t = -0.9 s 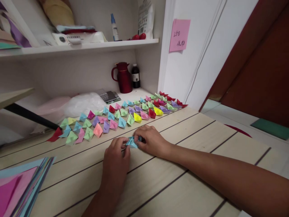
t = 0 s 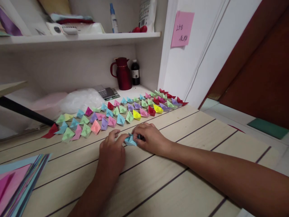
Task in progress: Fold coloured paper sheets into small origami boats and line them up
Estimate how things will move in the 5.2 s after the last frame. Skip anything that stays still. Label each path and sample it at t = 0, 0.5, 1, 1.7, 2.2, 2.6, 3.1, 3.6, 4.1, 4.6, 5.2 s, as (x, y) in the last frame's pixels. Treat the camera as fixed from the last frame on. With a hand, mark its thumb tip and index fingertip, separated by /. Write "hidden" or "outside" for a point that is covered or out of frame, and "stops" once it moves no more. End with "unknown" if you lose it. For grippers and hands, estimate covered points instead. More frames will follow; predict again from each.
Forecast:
left hand: (119, 145)/(129, 136) (126, 138)/(129, 136) (126, 140)/(128, 138) (124, 138)/(127, 135) (123, 138)/(128, 136) (122, 139)/(128, 136) (120, 145)/(129, 143) (117, 148)/(129, 146) (109, 151)/(128, 144) (114, 150)/(126, 144) (114, 151)/(125, 145)

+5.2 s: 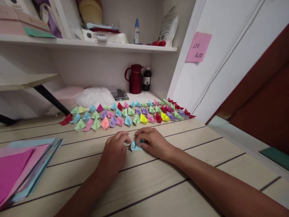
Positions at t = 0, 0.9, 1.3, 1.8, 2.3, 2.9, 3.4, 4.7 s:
light blue origami boat: (135, 146) (134, 146) (134, 146) (135, 148) (135, 147) (136, 142) (136, 143) (139, 136)
left hand: (120, 147)/(131, 144) (127, 147)/(129, 148) (129, 145)/(134, 144) (130, 146)/(133, 148) (132, 143)/(134, 144) (135, 149)/(139, 137) (132, 146)/(136, 141) (133, 140)/(132, 145)
right hand: (139, 145)/(136, 144) (137, 146)/(136, 147) (137, 146)/(138, 146) (137, 146)/(138, 147) (137, 145)/(139, 146) (138, 141)/(139, 141) (138, 142)/(139, 141) (137, 139)/(143, 136)

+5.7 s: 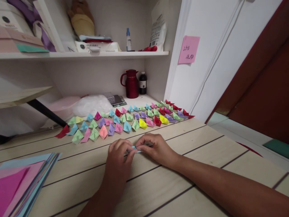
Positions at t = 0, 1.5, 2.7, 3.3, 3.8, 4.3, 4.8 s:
light blue origami boat: (135, 149) (134, 150) (134, 153) (147, 157) (160, 160) (160, 160) (152, 157)
left hand: (134, 149)/(133, 153) (136, 151)/(135, 153) (137, 154)/(137, 149) (135, 150)/(139, 154) (130, 145)/(131, 148) (144, 159)/(150, 162) (141, 157)/(150, 149)
right hand: (138, 149)/(138, 150) (138, 150)/(139, 150) (138, 151)/(139, 151) (138, 151)/(139, 150) (152, 126)/(143, 129) (149, 136)/(154, 141) (146, 139)/(144, 142)

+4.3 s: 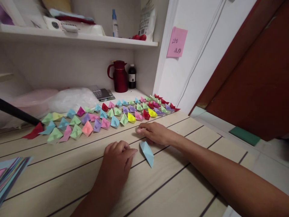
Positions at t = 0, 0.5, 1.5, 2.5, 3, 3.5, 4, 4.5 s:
light blue origami boat: (147, 153) (140, 151) (129, 144) (126, 144) (128, 139) (131, 140) (133, 142) (129, 141)
left hand: (132, 154)/(137, 156) (128, 152)/(138, 143) (128, 154)/(128, 135) (124, 145)/(125, 145) (120, 141)/(122, 143) (125, 143)/(122, 135) (129, 147)/(130, 147) (127, 143)/(125, 143)
right hand: (137, 130)/(142, 135) (134, 134)/(131, 137) (132, 138)/(130, 138) (130, 137)/(127, 142) (128, 146)/(126, 137) (130, 143)/(130, 142) (130, 144)/(129, 144) (129, 142)/(134, 141)

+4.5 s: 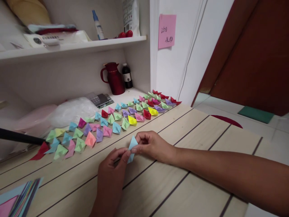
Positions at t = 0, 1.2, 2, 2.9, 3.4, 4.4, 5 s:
light blue origami boat: (132, 149) (125, 149) (129, 151) (124, 149) (123, 152) (130, 143) (130, 144)
left hand: (130, 151)/(129, 151) (126, 147)/(127, 154) (131, 150)/(132, 160) (125, 147)/(126, 159) (122, 147)/(123, 166) (129, 150)/(124, 145) (127, 152)/(122, 140)
right hand: (131, 153)/(137, 148) (135, 141)/(134, 155) (131, 155)/(138, 159) (133, 148)/(135, 155) (134, 155)/(131, 155) (133, 140)/(138, 139) (134, 149)/(129, 139)

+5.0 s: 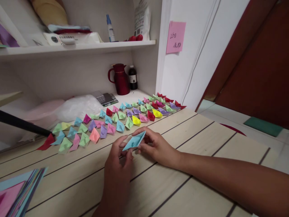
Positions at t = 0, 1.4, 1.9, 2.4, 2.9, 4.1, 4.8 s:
light blue origami boat: (135, 142) (142, 148) (141, 149) (143, 149) (141, 148) (143, 149) (140, 149)
left hand: (131, 149)/(126, 137) (135, 156)/(138, 160) (135, 157)/(137, 162) (139, 158)/(141, 161) (136, 156)/(138, 159) (138, 161)/(141, 163) (138, 162)/(141, 151)
right hand: (138, 147)/(134, 136) (145, 140)/(140, 141) (144, 144)/(141, 142) (147, 145)/(143, 145) (145, 152)/(137, 147) (145, 150)/(139, 148) (144, 140)/(143, 142)

